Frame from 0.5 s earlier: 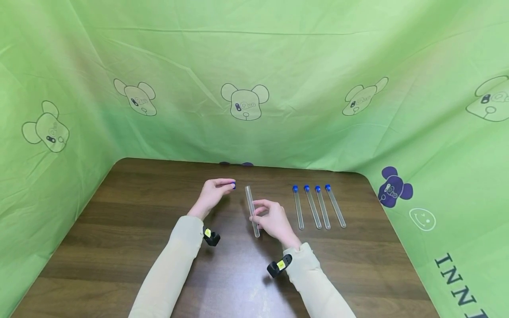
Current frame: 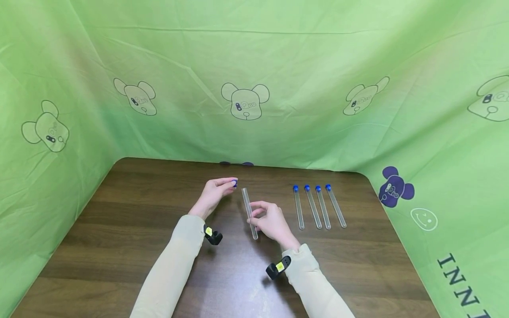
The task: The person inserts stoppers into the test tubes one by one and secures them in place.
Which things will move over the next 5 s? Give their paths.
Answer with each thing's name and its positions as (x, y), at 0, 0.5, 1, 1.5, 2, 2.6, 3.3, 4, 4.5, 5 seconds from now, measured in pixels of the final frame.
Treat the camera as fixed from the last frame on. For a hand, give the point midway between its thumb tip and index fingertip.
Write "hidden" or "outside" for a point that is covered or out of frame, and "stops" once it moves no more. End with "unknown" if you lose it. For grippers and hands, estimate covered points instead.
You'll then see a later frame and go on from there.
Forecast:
left hand: (249, 181) (251, 182) (253, 183) (254, 184) (259, 188) stops

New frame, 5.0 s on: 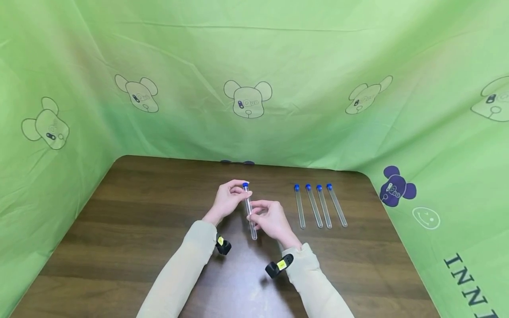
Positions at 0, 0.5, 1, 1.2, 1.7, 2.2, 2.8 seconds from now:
clear test tube: (250, 213) (250, 213) (256, 212) (257, 210) (262, 206) (268, 204) (275, 204)
blue stopper: (246, 185) (246, 185) (250, 184) (252, 183) (258, 179) (266, 178) (273, 181)
left hand: (263, 188) (263, 188) (267, 187) (268, 184) (264, 180) (260, 180) (254, 179)
right hand: (262, 211) (262, 210) (268, 209) (270, 208) (275, 203) (280, 201) (287, 201)

